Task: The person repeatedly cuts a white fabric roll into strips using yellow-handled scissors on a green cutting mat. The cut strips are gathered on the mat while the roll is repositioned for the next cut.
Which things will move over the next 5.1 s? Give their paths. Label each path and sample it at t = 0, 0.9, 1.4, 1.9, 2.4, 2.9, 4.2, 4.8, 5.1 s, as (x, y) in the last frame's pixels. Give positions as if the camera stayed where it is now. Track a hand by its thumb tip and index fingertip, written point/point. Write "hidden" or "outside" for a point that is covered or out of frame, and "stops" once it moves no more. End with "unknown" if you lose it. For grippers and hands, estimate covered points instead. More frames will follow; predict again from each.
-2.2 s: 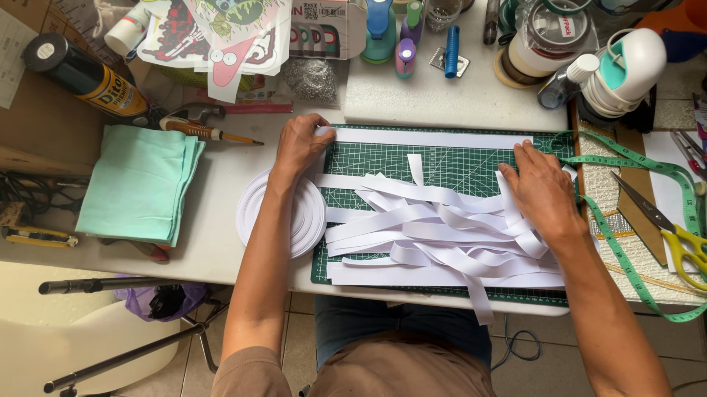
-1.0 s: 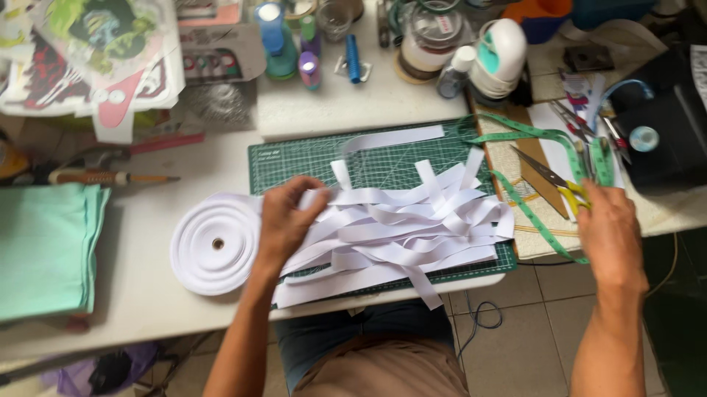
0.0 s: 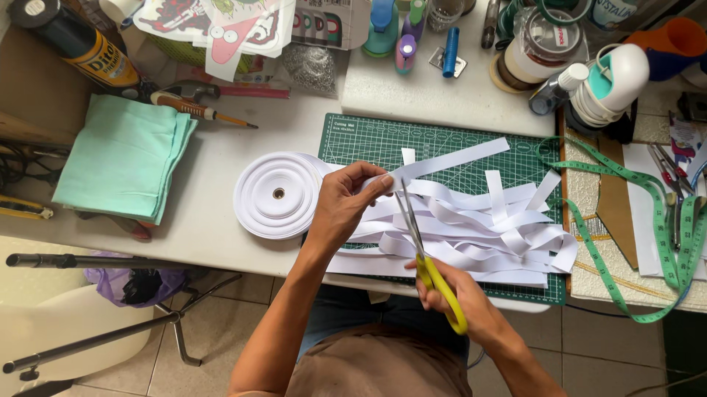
yellow-handled scissors: (424, 262) (415, 245) (415, 244) (472, 243) (648, 231) stops
white fabric strip: hidden hidden hidden hidden hidden hidden hidden (425, 177) (454, 161)
left hand: (388, 180)/(391, 180) (388, 191)/(387, 184) (386, 187)/(385, 181) (370, 177)/(371, 171) (322, 150)/(324, 141) (333, 162)/(336, 152) (414, 190)/(417, 163) (389, 178)/(378, 180) (356, 162)/(347, 162)
right hand: (424, 298)/(406, 268) (404, 272)/(396, 252) (404, 273)/(399, 256) (457, 249)/(464, 227) (660, 256)/(676, 236) (427, 184)/(434, 152) (450, 194)/(453, 173) (467, 183)/(465, 180) (556, 160)/(554, 158)

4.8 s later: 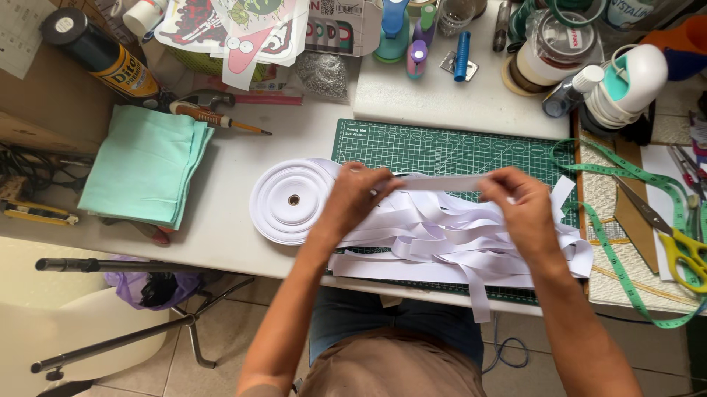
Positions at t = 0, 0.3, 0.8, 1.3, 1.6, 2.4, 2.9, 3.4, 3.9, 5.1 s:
yellow-handled scissors: (669, 233) (669, 233) (669, 233) (669, 233) (669, 233) (669, 233) (669, 233) (669, 233) (671, 238) (436, 264)
white fabric strip: (440, 183) (468, 168) (444, 141) (439, 138) (438, 136) (441, 135) (443, 135) (457, 139) (488, 162) (464, 177)
left hand: (404, 185)/(392, 186) (371, 168)/(362, 169) (354, 130)/(349, 124) (358, 127)/(352, 121) (359, 122)/(354, 116) (358, 117)/(350, 111) (362, 115)/(356, 108) (380, 128)/(373, 119) (419, 195)/(415, 189) (409, 209)/(411, 214)
right hand: (482, 188)/(480, 185) (572, 165)/(571, 162) (549, 153)/(565, 144) (520, 169)/(537, 146) (521, 170)/(538, 146) (523, 164)/(532, 146) (523, 161)/(532, 144) (627, 190)/(631, 175) (680, 257)/(699, 236) (424, 300)/(418, 269)

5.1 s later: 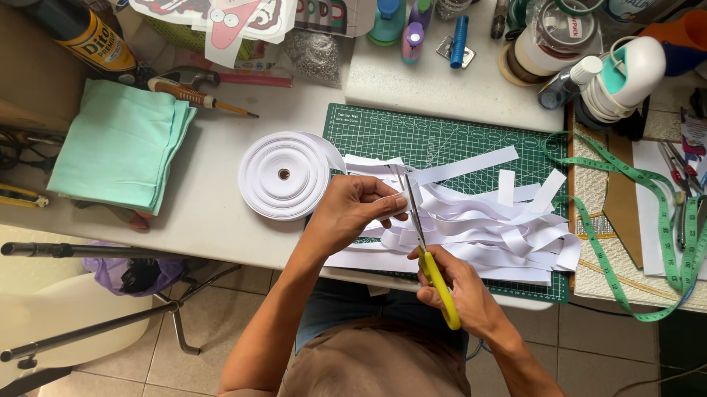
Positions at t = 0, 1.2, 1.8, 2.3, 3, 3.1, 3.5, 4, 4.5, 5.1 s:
yellow-handled scissors: (426, 256) (427, 260) (643, 220) stops
white fabric strip: (458, 168) (460, 167) (457, 167) (457, 167) (429, 202) (434, 227) (435, 234) (443, 231) (451, 229) (451, 229)
white fabric strip: hidden hidden hidden hidden hidden hidden hidden (410, 209) (443, 162) (450, 129)
left hand: (401, 200)/(403, 205) (396, 200)/(397, 204) (383, 170)/(385, 175) (391, 178)/(392, 183) (363, 206)/(366, 210) (362, 207)/(366, 210) (375, 205)/(380, 207) (405, 213)/(409, 183) (351, 155)/(340, 152) (352, 112)/(346, 110)
right hand: (413, 294)/(408, 262) (413, 288)/(417, 275) (657, 247)/(675, 223) (525, 193)/(523, 180) (478, 207)/(472, 192) (491, 235)/(482, 226) (486, 225)/(486, 210) (416, 216)/(410, 210) (538, 172)/(539, 171) (562, 144)/(568, 140)

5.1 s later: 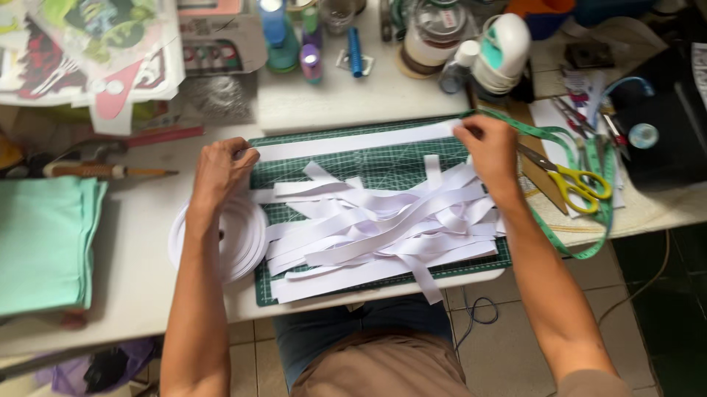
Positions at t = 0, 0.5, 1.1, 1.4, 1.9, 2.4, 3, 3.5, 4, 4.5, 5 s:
yellow-handled scissors: (559, 174) (559, 174) (559, 174) (559, 174) (559, 174) (559, 174) (559, 174) (559, 174) (558, 172) (560, 170) (442, 280)
white fabric strip: (356, 141) (352, 141) (352, 138) (349, 138) (346, 139) (350, 138) (363, 137) (374, 146) (364, 147) (328, 191) (328, 186)
left hand: (257, 151)/(253, 149) (261, 149)/(256, 144) (262, 145)/(255, 145) (260, 142)/(254, 138) (250, 141)/(245, 141) (255, 141)/(244, 142) (270, 140)/(258, 137) (317, 204)/(312, 202) (307, 209)/(306, 207) (270, 228)/(277, 229) (276, 230)/(285, 226)
right hand: (456, 129)/(462, 124) (439, 158)/(442, 136) (437, 151)/(438, 132) (433, 151)/(434, 133) (432, 152)/(432, 135) (434, 150)/(433, 135) (446, 150)/(446, 134) (447, 155)/(448, 136) (581, 180)/(578, 162) (540, 189)/(549, 181) (428, 349)/(393, 304)

